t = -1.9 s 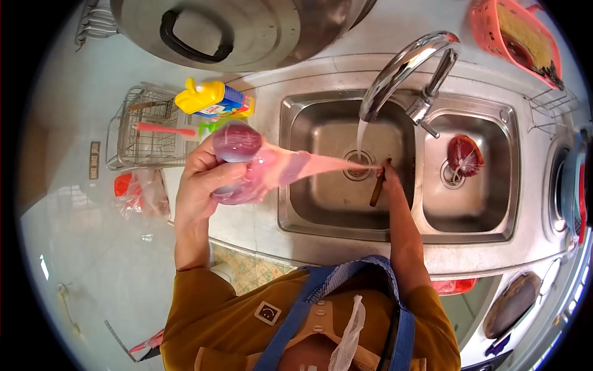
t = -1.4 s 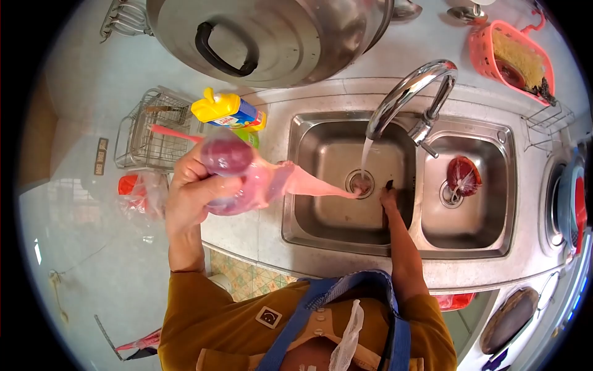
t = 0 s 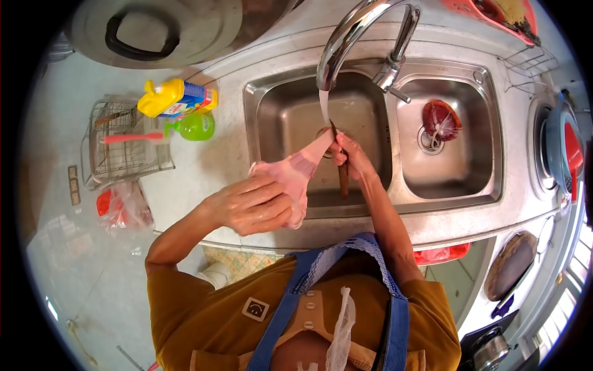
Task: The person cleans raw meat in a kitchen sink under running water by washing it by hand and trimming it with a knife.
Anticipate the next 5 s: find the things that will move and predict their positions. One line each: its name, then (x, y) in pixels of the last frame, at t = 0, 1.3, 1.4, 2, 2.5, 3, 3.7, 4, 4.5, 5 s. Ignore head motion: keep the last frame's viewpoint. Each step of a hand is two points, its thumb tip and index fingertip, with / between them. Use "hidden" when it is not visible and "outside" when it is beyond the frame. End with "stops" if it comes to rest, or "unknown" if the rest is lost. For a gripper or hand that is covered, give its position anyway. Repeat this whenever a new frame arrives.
raw pink and purple giblet: (285, 184) (305, 170) (304, 171) (291, 166) (330, 135) (307, 136) (301, 130) (297, 132) (316, 132) (318, 133)
small wooden-handled knife: (341, 162) (339, 161) (335, 164) (342, 157) (357, 151) (352, 153) (322, 136) (342, 129) (344, 145) (355, 157)
left hand: (278, 208)/(280, 207) (299, 192)/(292, 194) (298, 190)/(292, 193) (285, 176)/(285, 173) (318, 132)/(325, 123) (296, 137)/(299, 126) (294, 135)/(296, 124) (290, 133)/(291, 122) (319, 121)/(327, 125) (305, 119)/(312, 104)
right hand: (339, 138)/(326, 137) (350, 158)/(303, 145) (341, 163)/(300, 147) (338, 123)/(320, 116) (349, 130)/(341, 118) (344, 122)/(343, 124) (310, 143)/(308, 120) (330, 130)/(327, 116) (321, 109)/(322, 110) (333, 124)/(327, 127)

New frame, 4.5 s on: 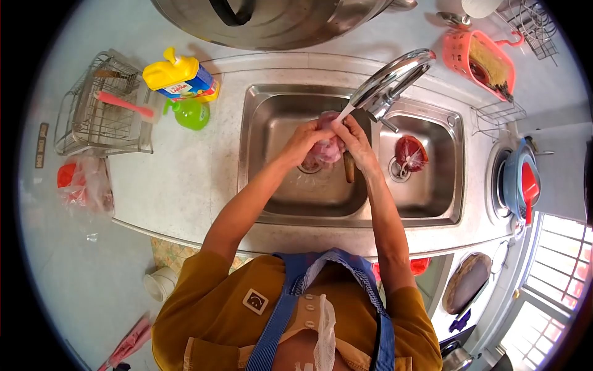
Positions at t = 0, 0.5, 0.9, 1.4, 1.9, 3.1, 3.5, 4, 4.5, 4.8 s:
raw pink and purple giblet: (327, 141) (326, 143) (316, 136) (310, 135) (309, 137) (274, 140) (288, 138) (298, 142) (290, 161) (277, 167)
small wooden-handled knife: (347, 156) (353, 168) (355, 158) (363, 163) (343, 150) (329, 164) (323, 188) (316, 181) stops
left hand: (335, 132)/(338, 136) (321, 127)/(325, 117) (307, 145)/(315, 122) (305, 146)/(312, 123) (310, 146)/(320, 133) (279, 132)/(282, 132) (289, 129)/(292, 128) (297, 133)/(303, 130) (290, 164)/(293, 151) (278, 173)/(280, 158)
right hand: (336, 123)/(333, 124) (340, 137)/(333, 140) (340, 154)/(337, 154) (346, 147)/(345, 133) (325, 145)/(323, 134) (328, 133)/(318, 134) (332, 170)/(312, 161) (313, 164)/(307, 153) (321, 167)/(302, 157) (314, 176)/(302, 149)

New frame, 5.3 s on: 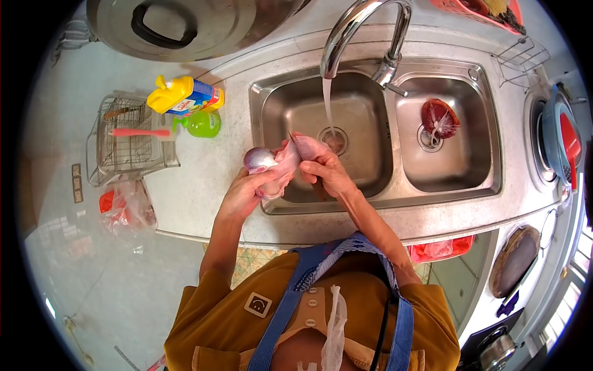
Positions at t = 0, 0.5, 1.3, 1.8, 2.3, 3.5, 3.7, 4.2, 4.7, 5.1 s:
raw pink and purple giblet: (273, 167) (262, 178) (208, 196) (209, 188) (162, 174) (294, 146) (297, 171) (278, 193) (248, 196) (182, 205)
small wooden-handled knife: (308, 169) (321, 165) (339, 162) (332, 146) (343, 143) (333, 167) (317, 166) (327, 160) (335, 149) (351, 149)
left hand: (275, 172)/(280, 157) (262, 185)/(268, 165) (207, 204)/(214, 175) (208, 204)/(214, 171) (164, 174)/(170, 144) (283, 141)/(304, 125) (290, 167)/(306, 159) (276, 189)/(284, 188) (246, 188)/(253, 184) (178, 183)/(169, 178)
right hand: (304, 164)/(294, 135) (317, 159)/(313, 133) (338, 145)/(334, 129) (332, 124)/(327, 113) (338, 125)/(332, 123) (347, 154)/(305, 152) (327, 150)/(309, 158) (325, 141)/(312, 129) (334, 124)/(324, 120) (352, 123)/(345, 123)

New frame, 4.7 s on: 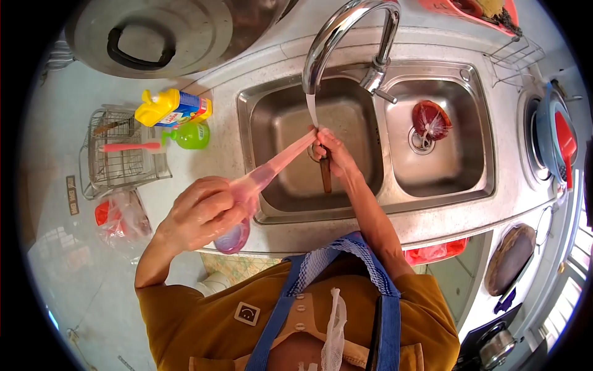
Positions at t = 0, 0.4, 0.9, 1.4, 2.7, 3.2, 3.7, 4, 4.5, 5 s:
raw pink and purple giblet: (236, 215) (174, 229) (251, 185) (302, 175) (306, 177) stops
small wooden-handled knife: (323, 159) (341, 156) (341, 160) (336, 155) (332, 147) (341, 139) (375, 140) (385, 147) (391, 152) (392, 159)
thin pink strip of raw intestine: hidden hidden (321, 149) (317, 147) (306, 160) (310, 134) (332, 126) stops
left hand: (233, 210)/(239, 209) (166, 213)/(157, 210) (255, 183)/(262, 164) (296, 189)/(299, 173) (315, 174)/(319, 164) (293, 131)/(302, 133) (299, 136)/(311, 133) (291, 137)/(302, 133) (288, 138)/(294, 144) (280, 131)/(291, 146)
right hand: (321, 134)/(312, 129) (341, 129)/(334, 130) (327, 142)/(326, 140) (326, 160)/(325, 148) (318, 136)/(318, 132) (319, 112)/(315, 113) (373, 100)/(371, 112) (384, 105)/(385, 118) (386, 111)/(389, 121) (380, 121)/(389, 132)

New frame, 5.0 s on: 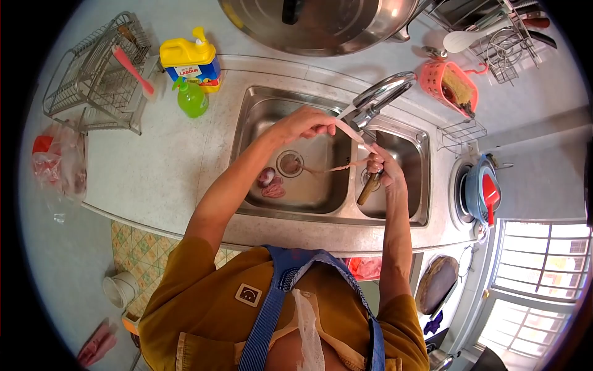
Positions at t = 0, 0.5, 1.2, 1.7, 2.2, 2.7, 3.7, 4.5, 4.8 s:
small wooden-handled knife: (376, 172) (358, 160) (350, 165) (324, 163) (324, 145) (327, 165) (326, 157) (325, 174) (313, 159)
thin pink strip of raw intestine: (356, 136) (352, 139) (335, 157) (318, 137) (315, 129) (319, 135) (315, 138) (295, 141) (308, 138)
left hand: (333, 120)/(329, 135) (354, 136)/(347, 146) (312, 129)/(312, 134) (317, 141)/(318, 142) (308, 122)/(313, 125) (319, 128)/(321, 134) (310, 137)/(309, 145) (300, 130)/(302, 135) (310, 137)/(312, 141)
right hand: (375, 144)/(379, 153) (360, 138)/(351, 143) (347, 141)/(343, 141) (323, 135)/(320, 134) (328, 130)/(322, 126) (335, 148)/(319, 141) (329, 141)/(318, 133) (326, 152)/(312, 149) (315, 143)/(303, 135)

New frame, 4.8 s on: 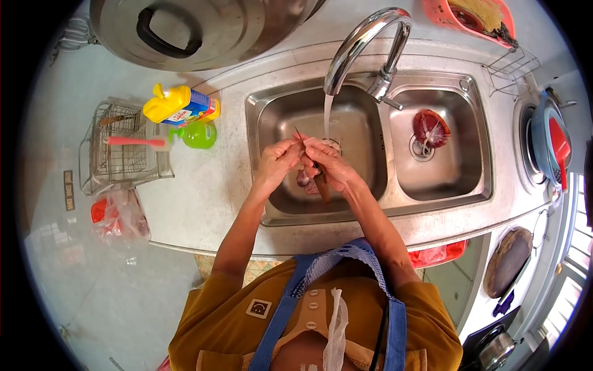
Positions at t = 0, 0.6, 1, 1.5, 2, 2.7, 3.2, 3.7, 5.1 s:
small wooden-handled knife: (314, 167) (333, 163) (343, 158) (339, 168) (342, 147) (346, 138) (345, 138) (338, 171) (319, 171)
thin pink strip of raw intestine: (300, 146) (308, 146) (309, 148) (291, 162) (327, 129) (320, 146) (314, 145) (318, 145) (307, 150)
left hand: (300, 145)/(308, 146) (290, 155)/(299, 156) (286, 160)/(295, 162) (278, 147)/(290, 141) (317, 118)/(330, 114) (304, 143)/(309, 128) (313, 144)/(324, 141) (315, 135)/(325, 137) (305, 144)/(313, 148)
right hand: (309, 149)/(296, 143) (329, 141)/(317, 134) (342, 135)/(330, 131) (335, 146)/(326, 144) (324, 126)/(323, 121) (327, 132)/(324, 134) (324, 130)/(321, 130) (326, 150)/(316, 138) (315, 152)/(302, 138)

